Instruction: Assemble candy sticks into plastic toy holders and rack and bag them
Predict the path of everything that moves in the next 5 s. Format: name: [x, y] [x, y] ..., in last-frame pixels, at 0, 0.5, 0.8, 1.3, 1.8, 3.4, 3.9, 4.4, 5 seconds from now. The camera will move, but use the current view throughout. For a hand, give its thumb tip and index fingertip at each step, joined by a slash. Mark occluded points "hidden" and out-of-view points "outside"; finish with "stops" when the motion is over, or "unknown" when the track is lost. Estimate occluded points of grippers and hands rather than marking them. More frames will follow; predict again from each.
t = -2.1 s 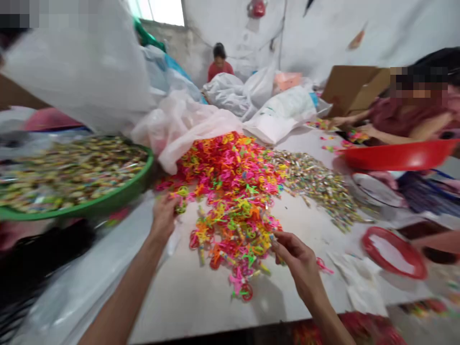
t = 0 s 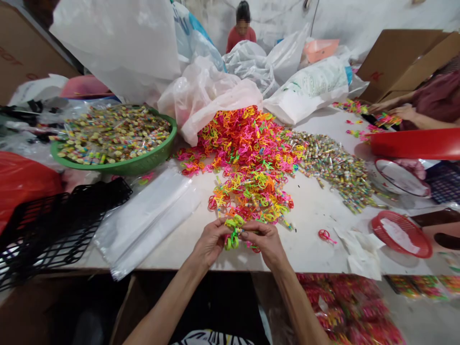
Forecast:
black plastic slotted rack: hidden hidden hidden hidden hidden [37, 221] [79, 204] [50, 225] [182, 217]
green and yellow plastic toy holder: [233, 232] [237, 219] [228, 192] [229, 195] hidden hidden hidden hidden hidden
pink and lime plastic toy holder: hidden hidden hidden hidden [246, 217] hidden [219, 255] [220, 236] [222, 217]
left hand: [236, 230]/[235, 220] [240, 219]/[233, 207] [230, 199]/[225, 194] [236, 204]/[232, 200] [247, 212]/[245, 212] [115, 214]/[112, 200] [89, 198]/[66, 197] [40, 198]/[37, 196] [180, 196]/[183, 197]
right hand: [242, 234]/[243, 228] [246, 223]/[242, 219] [285, 192]/[280, 186] [305, 176]/[303, 173] [259, 213]/[263, 212] unknown

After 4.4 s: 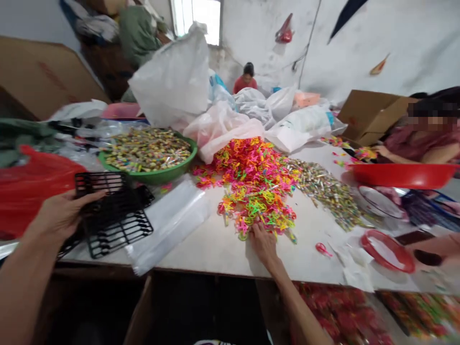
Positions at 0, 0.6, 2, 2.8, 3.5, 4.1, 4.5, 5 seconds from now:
black plastic slotted rack: [114, 213] [203, 218] [226, 248] [232, 251] [229, 252] [231, 252] stops
pink and lime plastic toy holder: [231, 240] [233, 223] [228, 240] [198, 238] [197, 242] [199, 240] [197, 240] [200, 238]
yellow and red plastic toy holder: hidden hidden hidden [222, 207] [217, 223] [210, 257] [189, 262] [205, 260]
left hand: [108, 192]/[104, 191] [200, 202]/[201, 203] [204, 242]/[212, 226] [202, 251]/[193, 223] [197, 244]/[201, 241] [197, 244]/[201, 243] [198, 244]/[201, 243] [201, 242]/[201, 241]
right hand: [253, 231]/[252, 232] [234, 233]/[235, 235] [231, 240]/[228, 240] [202, 238]/[198, 240] [218, 231]/[222, 232] [199, 266]/[201, 265] [200, 263]/[197, 264] [203, 266]/[205, 268]

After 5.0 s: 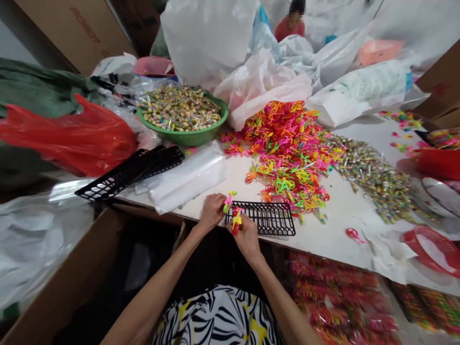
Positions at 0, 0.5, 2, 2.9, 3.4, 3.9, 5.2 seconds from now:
black plastic slotted rack: [260, 218] [260, 220] [268, 218] [270, 222] [270, 222] [265, 220] [263, 217]
pink and lime plastic toy holder: [229, 201] [231, 202] [246, 199] [251, 196] [247, 190] stops
yellow and red plastic toy holder: [236, 220] [228, 229] hidden hidden hidden hidden hidden
green and yellow plastic toy holder: hidden hidden [276, 192] [255, 205] [274, 217] [247, 218] [235, 222]
left hand: [229, 205]/[229, 204] [225, 205]/[229, 199] [244, 206]/[244, 189] [248, 204]/[250, 193] [259, 212]/[261, 202] [242, 199]/[242, 186] [241, 200]/[242, 183]
right hand: [232, 225]/[234, 227] [248, 224]/[244, 218] [286, 187]/[286, 188] [252, 215]/[253, 214] [260, 225]/[262, 220] [239, 221]/[240, 221] [276, 196]/[274, 198]

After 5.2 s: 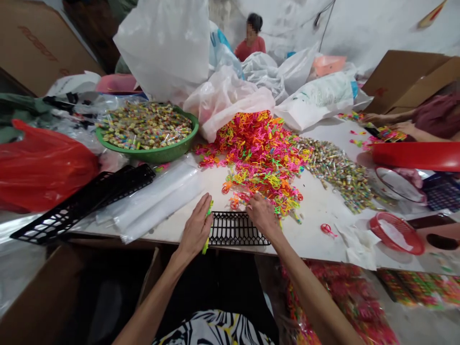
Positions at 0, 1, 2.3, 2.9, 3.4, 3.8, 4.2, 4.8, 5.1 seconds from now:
green and yellow plastic toy holder: [206, 240] [208, 242] [202, 244] [203, 230] [203, 230] hidden hidden hidden hidden
orange and red plastic toy holder: [238, 201] [214, 211] [209, 202] [209, 211] [209, 211] [211, 213] [209, 212] hidden hidden
yellow and pink plastic toy holder: hidden hidden hidden [228, 181] [228, 182] [226, 210] [229, 226] [209, 220] [201, 244]
left hand: [213, 214]/[213, 196] [215, 213]/[216, 196] [209, 212]/[214, 199] [205, 187]/[203, 173] [210, 170]/[206, 157] [210, 224]/[218, 208] [207, 218]/[215, 202] [215, 219]/[218, 204] [213, 217]/[216, 202]
right hand: [250, 204]/[250, 205] [217, 212]/[214, 211] [235, 167]/[233, 169] [227, 174]/[229, 177] [229, 186]/[234, 184] [230, 223]/[233, 219] [215, 233]/[217, 231] [212, 230]/[210, 226] [238, 191]/[233, 190]

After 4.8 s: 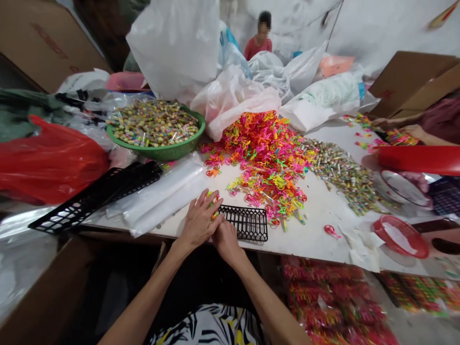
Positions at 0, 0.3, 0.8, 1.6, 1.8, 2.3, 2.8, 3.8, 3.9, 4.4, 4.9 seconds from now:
black plastic slotted rack: [238, 222] [235, 223] [235, 219] [236, 218] stops
yellow and pink plastic toy holder: [215, 217] [208, 240] [207, 238] [207, 236] [209, 235] hidden hidden hidden hidden hidden hidden
lime and red plastic toy holder: [235, 186] [235, 184] [233, 190] [218, 205] hidden hidden hidden hidden hidden hidden hidden
pink and lime plastic toy holder: hidden hidden hidden hidden [248, 169] [236, 202] [229, 214] [224, 221] [225, 221] [225, 225] [217, 223]
left hand: [221, 216]/[225, 201] [220, 214]/[222, 199] [216, 208]/[220, 194] [217, 208]/[225, 194] [215, 205]/[222, 193] [215, 205]/[221, 192] [215, 205]/[220, 193] [217, 209]/[222, 197] [217, 209]/[222, 197] [218, 210]/[222, 197] [220, 211]/[224, 194]
right hand: [218, 227]/[215, 222] [244, 189]/[238, 189] [235, 197]/[234, 194] [220, 207]/[216, 204] [246, 178]/[242, 178] [231, 212]/[236, 211] [227, 222]/[240, 198] [222, 223]/[222, 224] [225, 224]/[222, 226] [226, 229]/[221, 229] [287, 192]/[284, 192]

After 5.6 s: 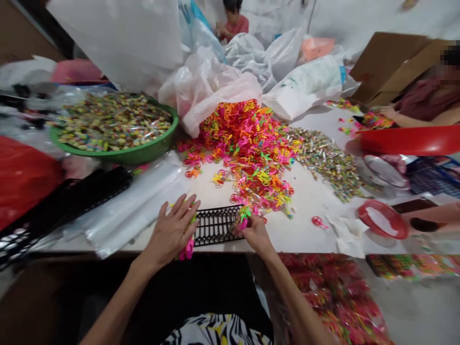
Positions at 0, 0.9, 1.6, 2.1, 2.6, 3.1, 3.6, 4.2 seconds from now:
green and pink plastic toy holder: [243, 218] [197, 216] [197, 216] hidden hidden hidden hidden hidden
yellow plastic toy holder with red wheels: [220, 177] [220, 177] [220, 177] [215, 179] [224, 214] [210, 228] [193, 236] [196, 237]
left hand: [195, 222]/[201, 203] [197, 222]/[202, 199] [194, 221]/[201, 200] [194, 219]/[201, 201] [195, 219]/[201, 202] [194, 219]/[200, 202] [201, 225]/[202, 202] [203, 229]/[203, 205]
right hand: [234, 223]/[236, 223] [201, 215]/[197, 215] [202, 217]/[196, 214] [223, 178]/[221, 178] [212, 229]/[219, 222] [203, 237]/[201, 239] [226, 231]/[222, 227] [252, 222]/[251, 218]

